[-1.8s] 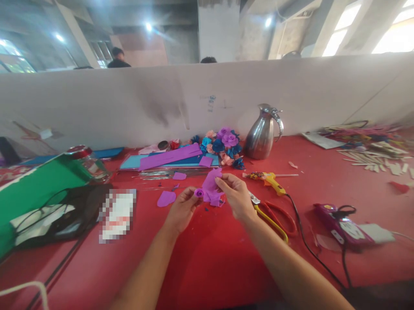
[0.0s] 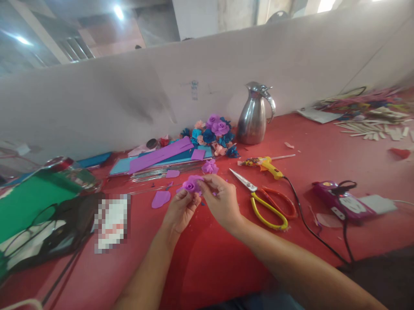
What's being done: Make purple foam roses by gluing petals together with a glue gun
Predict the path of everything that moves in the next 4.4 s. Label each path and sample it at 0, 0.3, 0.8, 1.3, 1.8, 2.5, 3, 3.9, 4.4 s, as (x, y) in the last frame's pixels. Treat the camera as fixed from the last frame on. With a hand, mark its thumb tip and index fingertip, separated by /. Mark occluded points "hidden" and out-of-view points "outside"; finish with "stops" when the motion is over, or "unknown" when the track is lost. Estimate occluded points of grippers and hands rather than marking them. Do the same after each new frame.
left hand: (196, 191)/(192, 191) (194, 192)/(193, 190) (194, 192)/(192, 190) (188, 190)/(188, 188) (187, 191)/(188, 193) (188, 192)/(189, 192) (190, 192)/(190, 193) (191, 192)/(192, 190) (187, 191)/(190, 194)
right hand: (199, 183)/(196, 185) (198, 184)/(194, 183) (198, 185)/(194, 188) (198, 189)/(194, 188) (201, 198)/(194, 198) (192, 196)/(188, 193) (195, 195)/(188, 194) (196, 194)/(193, 194) (196, 194)/(192, 194)

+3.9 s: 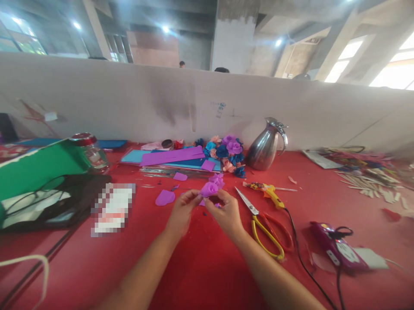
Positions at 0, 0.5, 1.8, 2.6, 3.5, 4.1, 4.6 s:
purple foam rosebud: (209, 189) (209, 190) (207, 186) (209, 185) (200, 187) (197, 195) (196, 198)
right hand: (207, 200)/(204, 200) (207, 200)/(203, 199) (204, 199)/(201, 202) (208, 197)/(205, 197) (203, 198)/(202, 204) stops

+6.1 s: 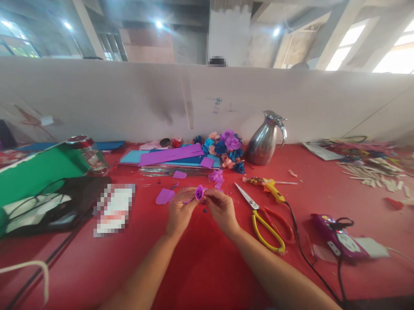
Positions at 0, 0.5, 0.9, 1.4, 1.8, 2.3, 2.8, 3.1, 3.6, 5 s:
purple foam rosebud: (199, 193) (206, 188) (200, 187) (207, 187) (207, 189) (207, 186) (204, 189) (205, 189) (201, 193) (203, 193)
left hand: (202, 196)/(204, 194) (203, 194)/(204, 192) (201, 194)/(202, 191) (203, 196)/(205, 193) (203, 195)/(204, 192) (202, 188)/(199, 198) (201, 192)/(200, 198) (203, 193)/(201, 198) (194, 193)/(193, 194) (199, 196)/(203, 192)
right hand: (203, 199)/(201, 198) (203, 201)/(200, 199) (206, 197)/(202, 193) (200, 198)/(200, 195) (201, 196)/(201, 197) (205, 191)/(203, 195) (205, 194)/(202, 196) (204, 194)/(202, 197) (202, 197)/(198, 199) (200, 198)/(198, 199)

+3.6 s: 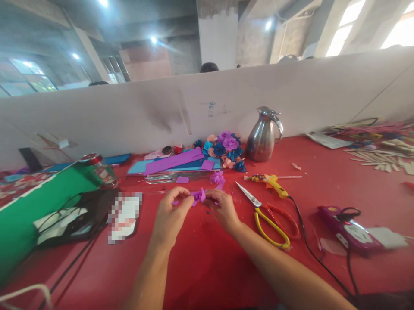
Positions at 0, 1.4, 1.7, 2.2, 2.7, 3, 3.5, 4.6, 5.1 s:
left hand: (191, 196)/(192, 198) (195, 199)/(200, 194) (197, 201)/(200, 193) (187, 200)/(198, 204) (184, 206)/(193, 211) (193, 207)/(198, 204) (194, 202)/(196, 201) (199, 200)/(205, 197) (206, 207)/(211, 208)
right hand: (202, 200)/(199, 201) (200, 200)/(198, 202) (201, 200)/(198, 200) (200, 202)/(197, 205) (196, 206)/(196, 211) (196, 206)/(195, 211) (196, 207)/(197, 209) (199, 204)/(198, 204) (201, 209)/(205, 211)

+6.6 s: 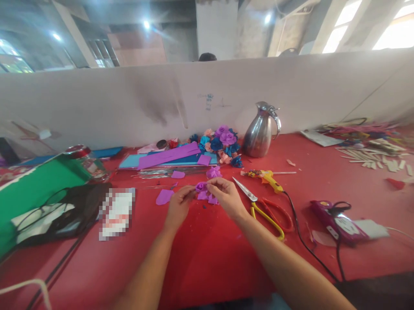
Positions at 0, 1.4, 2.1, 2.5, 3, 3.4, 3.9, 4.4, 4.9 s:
left hand: (198, 191)/(200, 197) (199, 193)/(199, 201) (203, 197)/(205, 199) (203, 198)/(207, 201) (197, 192)/(199, 195) (193, 190)/(195, 189) stops
right hand: (207, 186)/(206, 187) (211, 188)/(206, 187) (211, 188)/(206, 190) (210, 191)/(204, 190) (217, 179)/(213, 179) (203, 193)/(199, 190) (202, 195)/(197, 194) (204, 192)/(200, 190) (201, 194)/(198, 193)

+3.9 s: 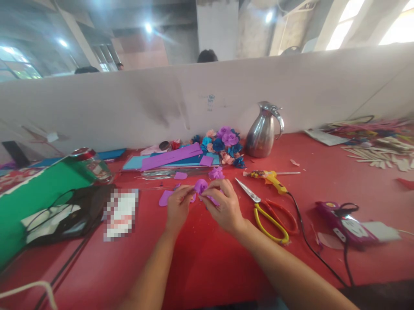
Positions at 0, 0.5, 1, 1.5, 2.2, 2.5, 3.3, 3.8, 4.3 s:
purple foam rosebud: (201, 186) (202, 184) (200, 184) (201, 185) (203, 187) (205, 193) (207, 193) (208, 193) (203, 191)
left hand: (195, 191)/(198, 190) (194, 191)/(199, 188) (193, 190)/(197, 189) (196, 192)/(199, 191) (197, 191)/(200, 193) (201, 194)/(204, 196) (202, 196)/(204, 200) (204, 199)/(206, 200) (201, 194)/(203, 194)
right hand: (204, 196)/(200, 196) (207, 193)/(202, 191) (203, 195)/(201, 194) (206, 192)/(203, 191) (212, 189)/(206, 187) (213, 190)/(205, 187) (216, 190)/(211, 193) (214, 188)/(210, 192) (208, 190)/(208, 196)

